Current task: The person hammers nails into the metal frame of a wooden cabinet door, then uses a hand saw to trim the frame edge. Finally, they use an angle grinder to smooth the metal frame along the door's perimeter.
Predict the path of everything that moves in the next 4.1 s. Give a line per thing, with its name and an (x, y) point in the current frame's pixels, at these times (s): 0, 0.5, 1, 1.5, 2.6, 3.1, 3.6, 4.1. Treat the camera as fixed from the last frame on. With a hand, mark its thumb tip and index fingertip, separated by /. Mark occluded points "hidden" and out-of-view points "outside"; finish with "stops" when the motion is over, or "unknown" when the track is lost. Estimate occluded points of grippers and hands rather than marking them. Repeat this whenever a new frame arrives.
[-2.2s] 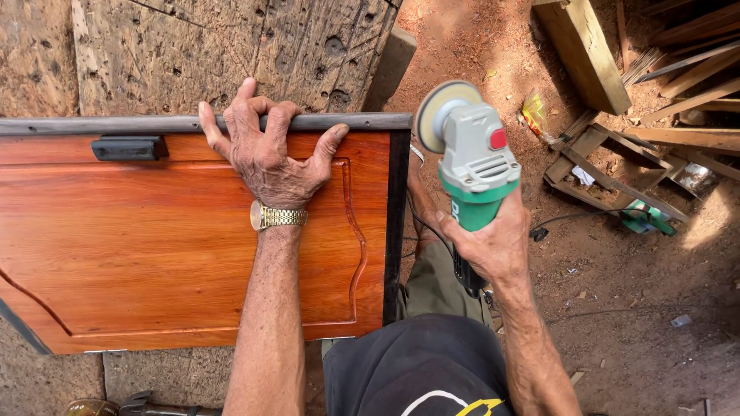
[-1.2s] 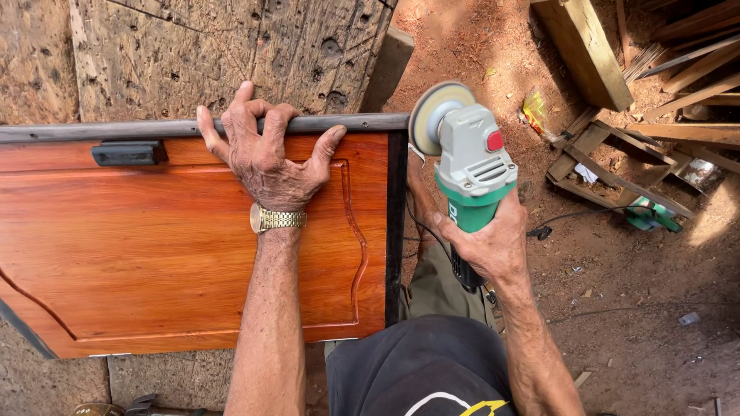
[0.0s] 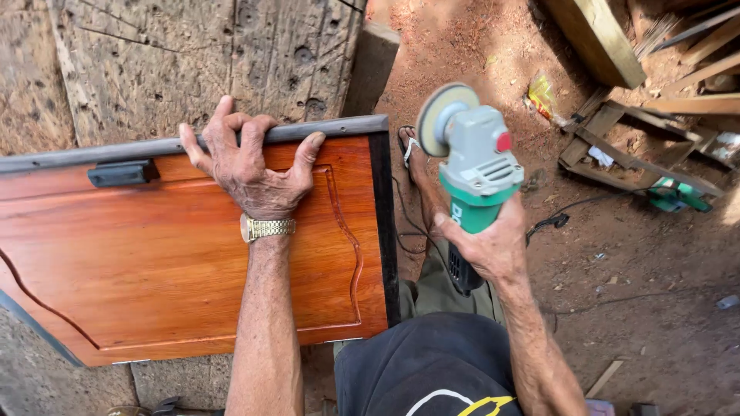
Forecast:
varnished wooden cabinet door: (191, 243) (189, 249) (184, 252) (181, 257) (175, 257) (180, 255) (185, 255) (186, 255)
green and grey angle grinder: (478, 187) (454, 190) (466, 187) (478, 197) (471, 189) (445, 189) (441, 194) (478, 191)
left hand: (320, 132)/(275, 122) (321, 136)/(276, 127) (325, 137)/(282, 131) (314, 132)/(281, 130) (302, 129)/(282, 130) stops
right hand: (439, 217)/(480, 170) (424, 224)/(459, 170) (434, 218)/(470, 170) (432, 228)/(475, 182) (429, 214)/(483, 172) (406, 219)/(456, 180) (412, 228)/(459, 184) (437, 218)/(494, 172)

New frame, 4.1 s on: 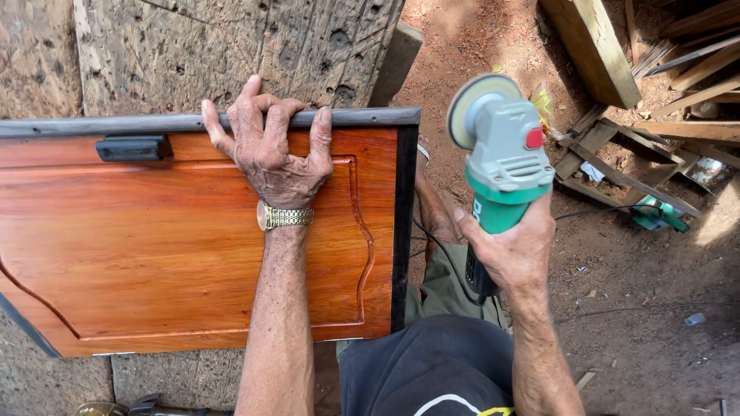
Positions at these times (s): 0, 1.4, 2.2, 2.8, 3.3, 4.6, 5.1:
varnished wooden cabinet door: (191, 233) (215, 229) (214, 229) (214, 227) (212, 229) (238, 215) (200, 240)
green and grey angle grinder: (504, 185) (494, 183) (489, 182) (491, 182) (500, 188) (516, 215) (482, 199)
left hand: (326, 107)/(304, 109) (342, 114)/(308, 113) (339, 115)/(306, 114) (341, 115)/(306, 113) (338, 116)/(305, 115) (339, 121)/(302, 108) (351, 127)/(316, 118)
right hand: (458, 211)/(522, 167) (455, 216)/(495, 165) (452, 215)/(495, 166) (456, 213)/(500, 163) (457, 219)/(501, 166) (478, 238)/(517, 198) (444, 227)/(487, 178)

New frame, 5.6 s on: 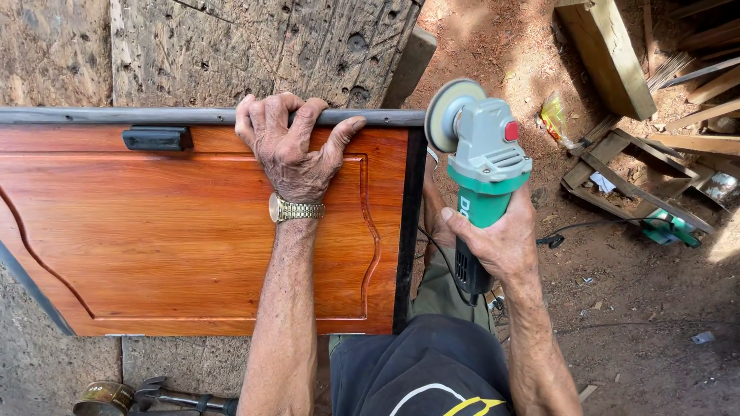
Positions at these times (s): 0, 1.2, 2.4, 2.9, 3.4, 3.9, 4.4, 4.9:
varnished wooden cabinet door: (206, 223) (153, 263) (155, 210) (195, 227) (242, 298) (251, 274) (219, 255) (164, 239)
green and grey angle grinder: (484, 185) (552, 262) (589, 328) outside (461, 222) (282, 252) (220, 80) (342, 244)
left hand: (361, 118)/(323, 106) (322, 150)/(293, 147) (327, 204)/(345, 181) (367, 225)/(365, 207) (343, 348)/(378, 335) (354, 330)/(386, 330) (316, 323)/(345, 334) (280, 313)/(288, 302)
right hand: (445, 214)/(486, 166) (525, 268)/(541, 246) (582, 326)/(575, 294) outside (415, 229)/(423, 198) (271, 269)/(282, 236) (200, 84)/(223, 80) (316, 249)/(332, 221)

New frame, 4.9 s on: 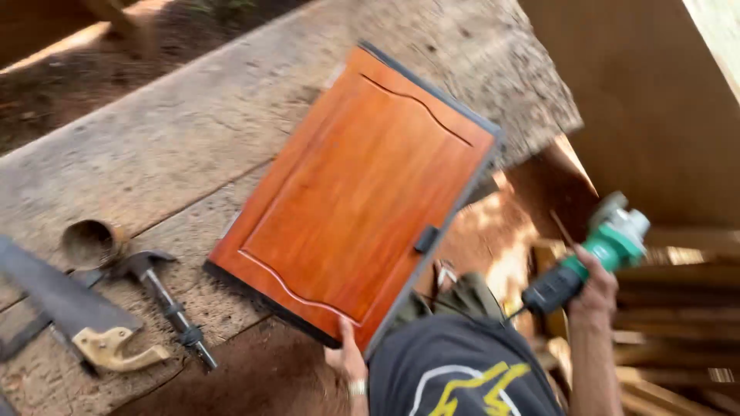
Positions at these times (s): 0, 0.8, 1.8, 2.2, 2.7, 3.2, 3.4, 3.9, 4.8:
varnished wooden cabinet door: (356, 196) (332, 173) (373, 214) (382, 234) (395, 237) stops
green and grey angle grinder: (592, 257) (575, 307) (563, 250) (551, 251) (544, 241) (554, 239) (545, 239) stops
left hand: (343, 318)/(331, 323) (278, 299)/(290, 304) (455, 241)/(421, 199) (414, 211)/(376, 201) (420, 206)/(378, 207) (418, 207)/(377, 208) stops
right hand: (579, 250)/(579, 250) (566, 303)/(565, 297) (555, 271)/(555, 240) (546, 272)/(546, 243) (543, 261)/(541, 237) (553, 261)/(549, 233) (545, 259)/(543, 232) stops

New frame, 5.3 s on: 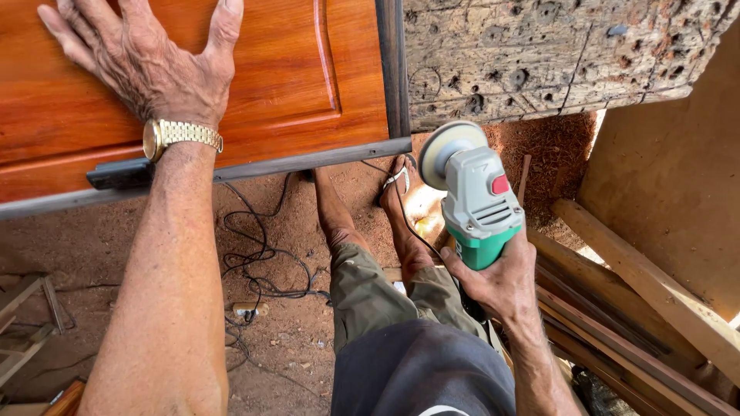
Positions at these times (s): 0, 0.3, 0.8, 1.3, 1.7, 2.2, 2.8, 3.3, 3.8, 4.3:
green and grey angle grinder: (478, 222) (471, 212) (481, 221) (480, 221) (477, 217) (469, 209) (471, 210) (473, 208) (492, 225) (483, 219)
left hand: (236, 9)/outside (239, 6)/outside (238, 9)/outside (233, 3)/outside (222, 14)/outside (231, 16)/outside (230, 17)/outside (231, 20)/outside (220, 21)/outside (229, 18)/outside
right hand: (446, 250)/(486, 210) (439, 242)/(483, 195) (445, 251)/(483, 210) (442, 251)/(484, 208) (443, 250)/(479, 206) (438, 242)/(477, 192) (442, 243)/(483, 187) (443, 243)/(484, 187) (459, 253)/(499, 212) (446, 248)/(486, 205)

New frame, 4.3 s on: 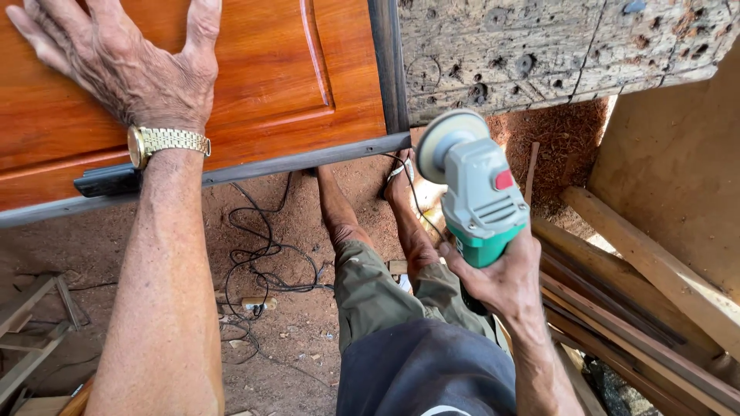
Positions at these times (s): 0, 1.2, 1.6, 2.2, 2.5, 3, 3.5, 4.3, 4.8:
varnished wooden cabinet door: (164, 64) (163, 62) (164, 61) (170, 61) (169, 61) (165, 67) (168, 64) (158, 68) (112, 12)
green and grey angle grinder: (481, 215) (476, 207) (482, 210) (497, 214) (479, 211) (492, 216) (473, 206) (463, 207) (510, 253)
left hand: (216, 10)/outside outside (215, 6)/outside (224, 2)/outside (221, 3)/outside (211, 14)/outside (220, 11)/outside (205, 16)/outside (161, 9)/outside
right hand: (443, 245)/(484, 201) (439, 238)/(484, 196) (442, 240)/(488, 200) (452, 248)/(497, 197) (440, 245)/(482, 202) (447, 254)/(480, 206) (436, 241)/(478, 197) (430, 239)/(474, 191) (479, 282)/(520, 250)

